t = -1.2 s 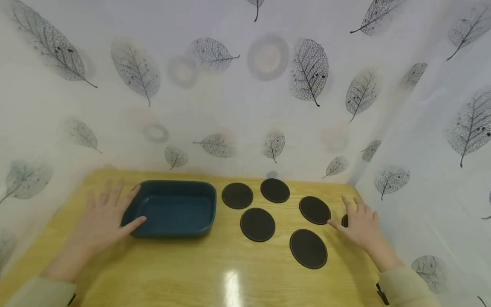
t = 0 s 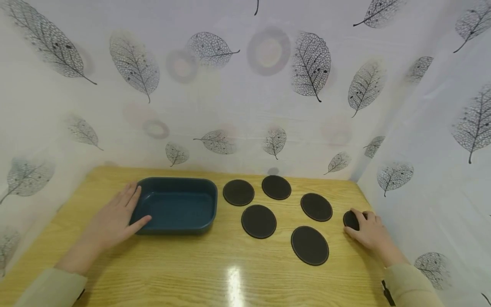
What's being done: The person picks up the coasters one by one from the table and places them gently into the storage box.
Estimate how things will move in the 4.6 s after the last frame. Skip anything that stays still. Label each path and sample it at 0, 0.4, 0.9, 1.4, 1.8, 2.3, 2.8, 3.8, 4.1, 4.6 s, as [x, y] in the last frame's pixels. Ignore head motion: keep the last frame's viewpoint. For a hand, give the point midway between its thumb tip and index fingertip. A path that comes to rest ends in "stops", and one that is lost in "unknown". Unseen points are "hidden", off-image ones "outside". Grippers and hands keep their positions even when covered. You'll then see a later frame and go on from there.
round black coaster: [357, 223] [358, 222] [350, 216] [331, 205] [312, 197] [282, 190] [247, 189] [192, 196] [186, 200] [188, 208]
right hand: [349, 217] [349, 218] [342, 212] [321, 202] [302, 193] [273, 190] [237, 189] [182, 198] [175, 203] [174, 204]

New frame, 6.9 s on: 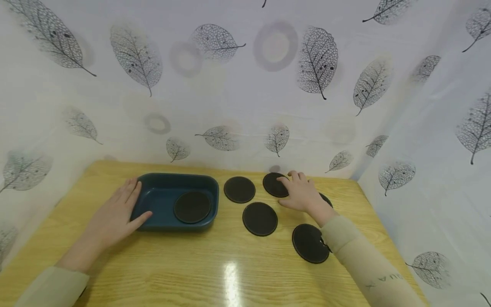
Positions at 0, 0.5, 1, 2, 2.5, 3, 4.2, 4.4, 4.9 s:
round black coaster: [318, 206] [318, 206] [318, 206] [316, 203] [314, 201] [301, 195] [250, 185] [240, 186] [213, 188]
right hand: [278, 190] [296, 193] [305, 198] [306, 200] [304, 198] [292, 193] [241, 185] [231, 185] [203, 189]

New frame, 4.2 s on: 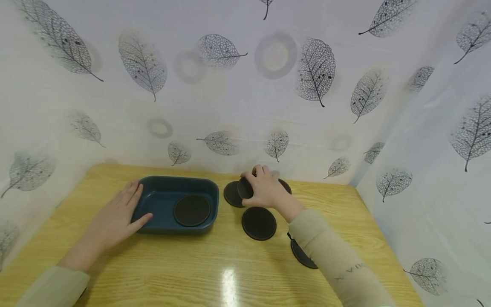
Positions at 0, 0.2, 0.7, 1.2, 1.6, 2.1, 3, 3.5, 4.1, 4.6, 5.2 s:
round black coaster: [250, 188] [240, 189] [213, 191] [196, 197] [189, 204] [190, 209] stops
right hand: [241, 189] [231, 189] [204, 192] [187, 198] [178, 205] [176, 206] [202, 192] [227, 184] [252, 184] [262, 186] [263, 188]

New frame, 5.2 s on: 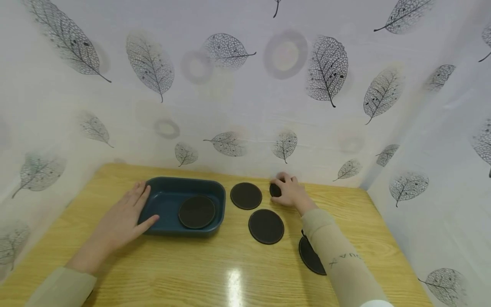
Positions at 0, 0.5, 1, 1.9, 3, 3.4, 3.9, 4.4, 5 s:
round black coaster: [282, 191] [282, 192] [282, 192] [265, 189] [214, 195] [199, 204] [194, 209] [195, 213] [196, 213]
right hand: [270, 190] [270, 191] [271, 193] [254, 191] [204, 199] [189, 206] [182, 211] [184, 209] [200, 198]

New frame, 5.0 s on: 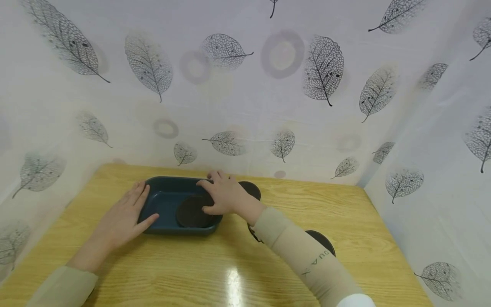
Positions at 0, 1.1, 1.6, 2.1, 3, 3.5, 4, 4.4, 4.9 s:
round black coaster: [245, 194] [245, 194] [244, 194] [243, 194] [244, 193] [243, 190] [235, 184] [220, 188] [202, 195]
right hand: [199, 197] [232, 188] [232, 193] [231, 194] [233, 193] [233, 190] [224, 185] [209, 190] [192, 197]

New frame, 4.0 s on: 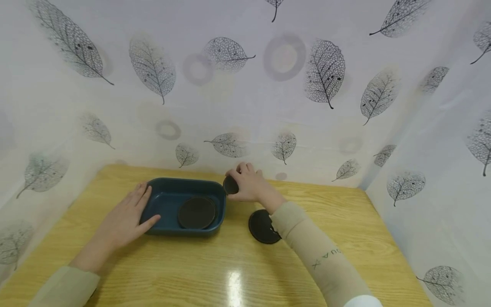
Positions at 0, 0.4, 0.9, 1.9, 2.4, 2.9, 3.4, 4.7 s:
round black coaster: [236, 186] [221, 190] [204, 196] [196, 210] stops
right hand: [225, 186] [211, 191] [194, 198] [182, 208] [187, 207] [203, 208] [221, 215] [249, 232]

